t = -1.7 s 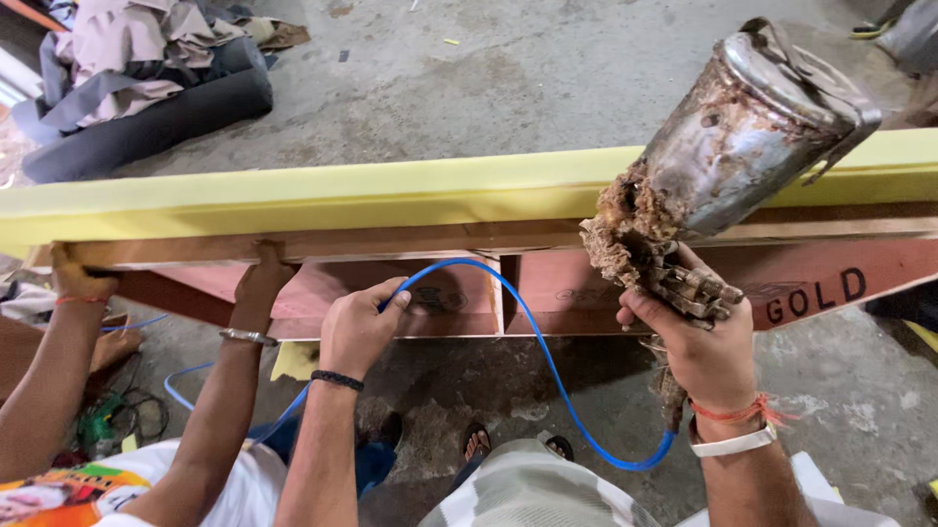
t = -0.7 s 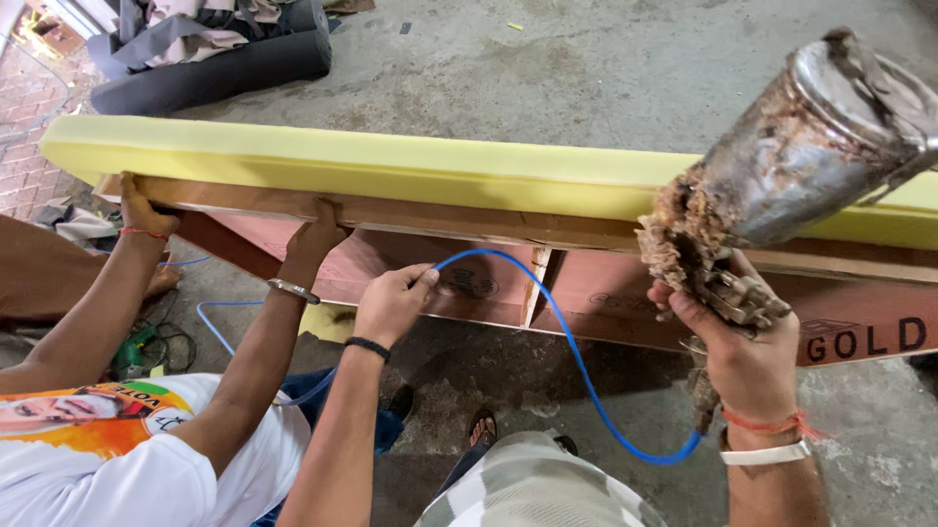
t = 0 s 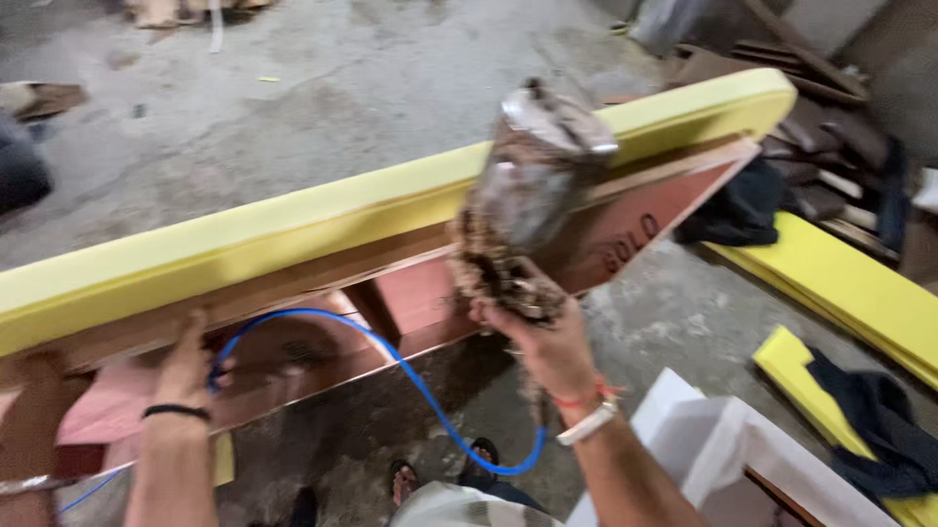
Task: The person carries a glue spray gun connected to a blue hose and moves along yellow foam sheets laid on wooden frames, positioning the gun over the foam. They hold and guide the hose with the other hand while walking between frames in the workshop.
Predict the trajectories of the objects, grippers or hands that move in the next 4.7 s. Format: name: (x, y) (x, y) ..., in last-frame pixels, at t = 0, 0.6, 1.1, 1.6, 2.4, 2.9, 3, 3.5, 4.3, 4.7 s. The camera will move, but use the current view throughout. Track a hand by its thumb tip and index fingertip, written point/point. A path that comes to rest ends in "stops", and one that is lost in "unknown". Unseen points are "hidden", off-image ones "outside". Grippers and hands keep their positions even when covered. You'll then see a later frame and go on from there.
glue spray gun with metal cup: (516, 220) (425, 212) (352, 237) (308, 265) (304, 236) (317, 247) (318, 250) (413, 243) (430, 263) (336, 308)
blue air hose: (403, 363) (380, 351) (339, 358) (296, 385) (294, 388) (300, 391) (299, 393) (325, 393) (328, 401) (298, 429)
wooden frame panel covered with yellow foam: (359, 266) (333, 267) (349, 273) (341, 279) (326, 271) (332, 274) (332, 280) (345, 273) (353, 273) (345, 298)
left hand: (202, 310)/(206, 314) (204, 299)/(224, 311) (197, 294)/(225, 306) (161, 312)/(195, 322) (122, 311)/(152, 327) (122, 318)/(154, 334) (122, 319)/(154, 334) (117, 321)/(150, 336) (129, 323)/(160, 332) (174, 325)/(212, 336)
right hand: (489, 305)/(487, 267) (414, 301)/(406, 267) (335, 321)/(334, 281) (285, 353)/(288, 308) (285, 323)/(285, 276) (299, 336)/(300, 294) (305, 342)/(305, 299) (383, 329)/(390, 288) (394, 348)/(398, 317) (301, 392)/(313, 350)

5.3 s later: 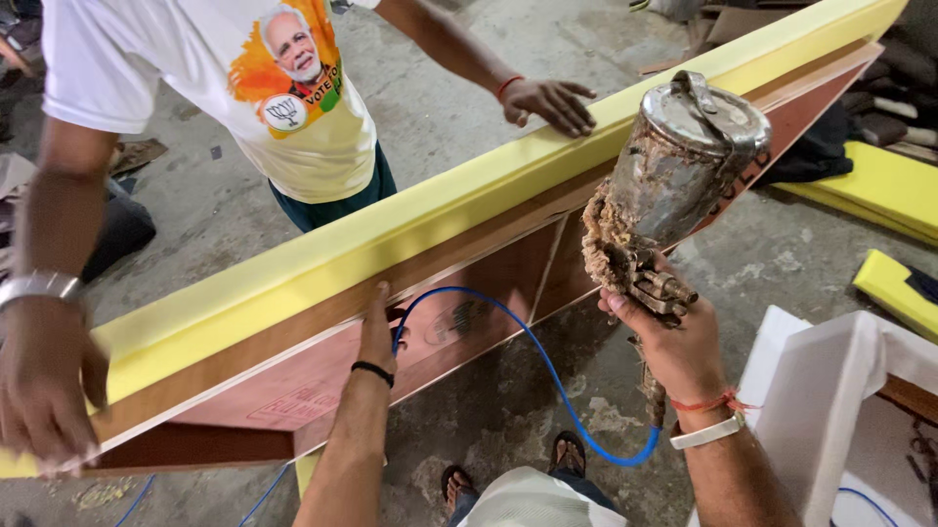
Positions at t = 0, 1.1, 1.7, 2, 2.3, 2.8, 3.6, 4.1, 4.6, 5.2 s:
glue spray gun with metal cup: (655, 212) (846, 164) (642, 207) (612, 189) (557, 193) (557, 154) (551, 167) (548, 168) (647, 136) (474, 176)
blue air hose: (541, 348) (566, 322) (532, 349) (500, 339) (473, 352) (485, 336) (502, 344) (502, 344) (533, 336) (457, 367)
wooden frame panel covered with yellow foam: (560, 212) (574, 221) (563, 216) (534, 223) (494, 242) (476, 252) stops
left hand: (380, 285)/(398, 299) (365, 300)/(385, 312) (372, 295)/(390, 311) (332, 308)/(346, 318) (296, 328)/(310, 339) (328, 379)/(323, 373) (344, 412)/(338, 404) (351, 408)/(342, 399) (362, 398)/(355, 388) (310, 444)/(299, 436)
right hand: (617, 294)/(625, 255) (761, 239)/(793, 208) (608, 282)/(609, 264) (583, 268)/(578, 248) (537, 264)/(533, 230) (547, 233)/(537, 205) (550, 244)/(535, 216) (551, 248)/(536, 219) (626, 212)/(622, 183) (487, 261)/(470, 233)

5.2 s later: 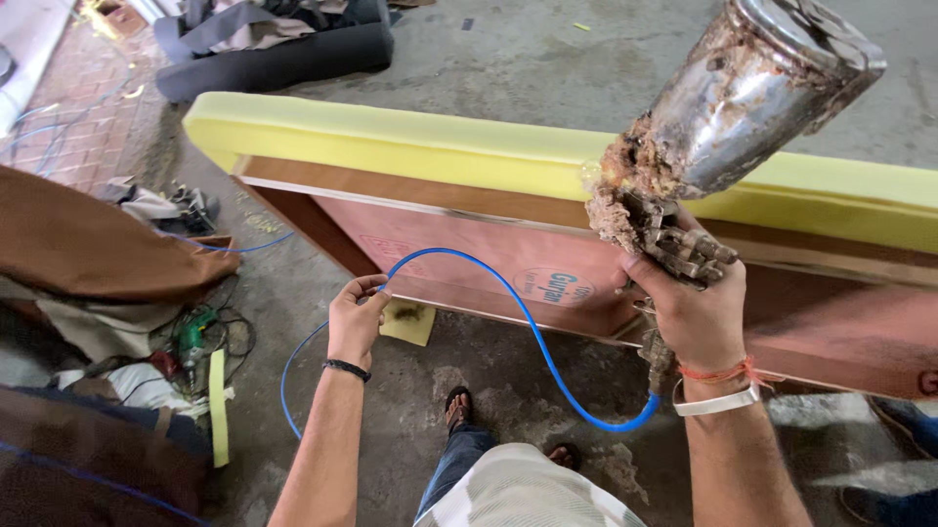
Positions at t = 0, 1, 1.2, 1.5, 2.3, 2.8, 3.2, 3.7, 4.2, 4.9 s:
glue spray gun with metal cup: (686, 161) (604, 129) (586, 129) (545, 127) (519, 142) (478, 155) (421, 178) (366, 174) (344, 124) (253, 79)
blue air hose: (532, 325) (477, 306) (464, 299) (435, 296) (410, 299) (374, 316) (328, 313) (296, 302) (292, 281) (229, 254)
left hand: (388, 292)/(386, 281) (345, 280)/(344, 269) (328, 275)/(326, 265) (311, 271)/(311, 260) (299, 268)/(300, 257) (261, 302)/(260, 290) (243, 282)/(245, 272) (226, 265)/(228, 253) (199, 275)/(200, 265) (143, 290)/(142, 280)
right hand: (631, 252)/(636, 216) (555, 231)/(560, 196) (540, 226)/(546, 194) (503, 224)/(508, 189) (466, 232)/(473, 196) (441, 239)/(447, 208) (384, 253)/(395, 218) (328, 250)/(340, 217) (318, 208)/(324, 174) (246, 167)/(250, 142)

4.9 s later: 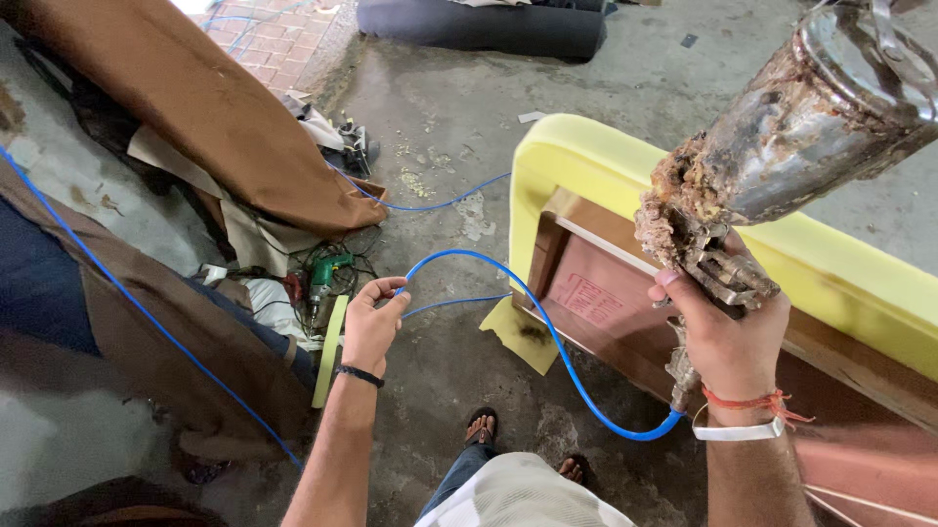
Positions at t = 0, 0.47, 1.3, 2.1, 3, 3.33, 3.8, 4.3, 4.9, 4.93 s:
glue spray gun with metal cup: (744, 187) (764, 228) outside outside (659, 299) (486, 392) (364, 325) (363, 312) (377, 338) (376, 341)
blue air hose: (548, 321) (557, 328) outside (611, 395) (468, 220) (430, 241) (381, 203) (377, 208) (384, 219) (386, 221)
left hand: (408, 295)/(405, 283) (428, 282)/(429, 271) (589, 375)/(589, 357) (457, 308)/(457, 302) (430, 126)/(437, 120) (477, 132)/(493, 130) (467, 115)/(488, 119) (439, 140)/(465, 143) (438, 147)/(465, 150) (439, 147)/(466, 151)
right hand: (666, 272)/(681, 244) (681, 296)/(702, 262) outside (816, 443)/(842, 412) (586, 313)/(614, 308) (435, 361)/(464, 378) (346, 270)/(370, 293) (353, 260)/(371, 283) (364, 279)/(383, 303) (366, 281)/(384, 305)

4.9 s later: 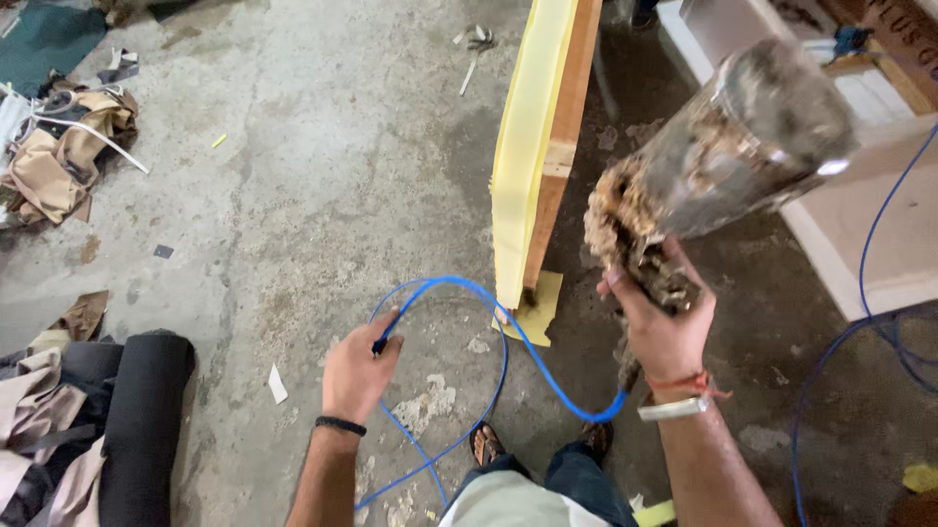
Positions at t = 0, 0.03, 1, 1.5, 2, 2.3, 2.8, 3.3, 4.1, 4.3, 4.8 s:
glue spray gun with metal cup: (677, 198) (680, 196) (663, 249) (687, 222) (630, 265) (638, 267) (635, 285) (620, 299) (597, 328) (598, 327) (589, 331)
blue air hose: (520, 332) (522, 330) (522, 352) (530, 337) (520, 364) (519, 357) (516, 361) (514, 373) (511, 387) stops
left hand: (397, 340)/(392, 312) (397, 340)/(392, 312) (399, 350)/(398, 322) (400, 344)/(398, 314) (406, 354)/(405, 326) (404, 355)/(404, 327) (407, 361)/(408, 334) (409, 370)/(412, 343) (434, 380)/(437, 354) (436, 382)/(440, 356) (455, 385)/(455, 362)
right hand: (616, 271)/(631, 238) (619, 267)/(632, 235) (608, 310)/(618, 286) (621, 286)/(634, 262) (598, 321)/(607, 299) (602, 325)/(610, 304) (596, 334)/(604, 317) (585, 345)/(594, 329) (568, 365)/(576, 349) stops

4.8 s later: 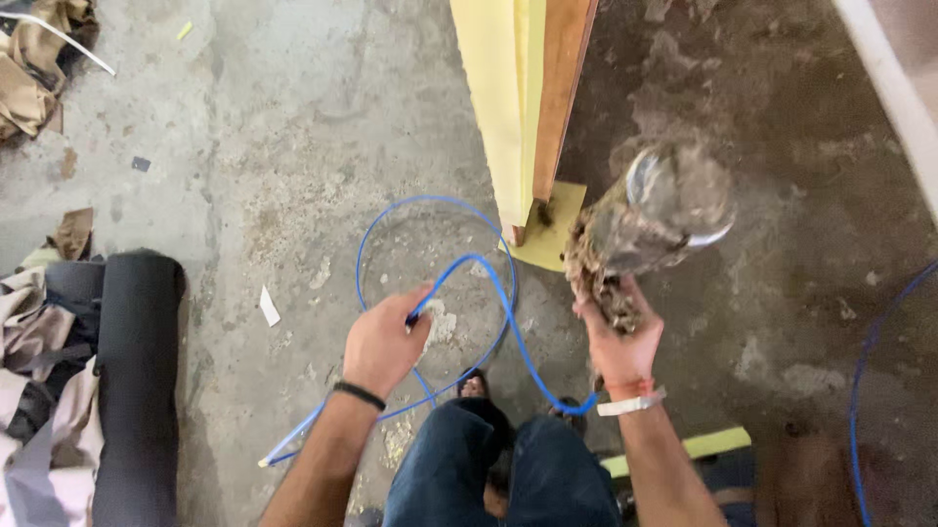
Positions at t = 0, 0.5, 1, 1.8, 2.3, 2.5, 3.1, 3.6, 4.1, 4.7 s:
glue spray gun with metal cup: (623, 242) (591, 256) (581, 259) (564, 261) (601, 271) (582, 274) (597, 300) (415, 250) outside outside
blue air hose: (511, 321) (502, 313) (503, 314) (489, 321) (486, 315) (476, 324) (465, 363) (215, 389) outside outside
left hand: (427, 315)/(428, 284) (437, 306)/(443, 279) (447, 304)/(453, 280) (440, 315)/(445, 294) (417, 321)/(421, 294) (413, 333)/(418, 306) (381, 367)/(376, 339) outside outside unknown
right hand: (582, 297)/(598, 272) (557, 300)/(568, 285) (553, 297)/(566, 281) (544, 296)/(568, 277) (557, 306)/(568, 296) (550, 308)/(565, 292) (558, 344)/(582, 318) (393, 333)/(396, 296) outside outside

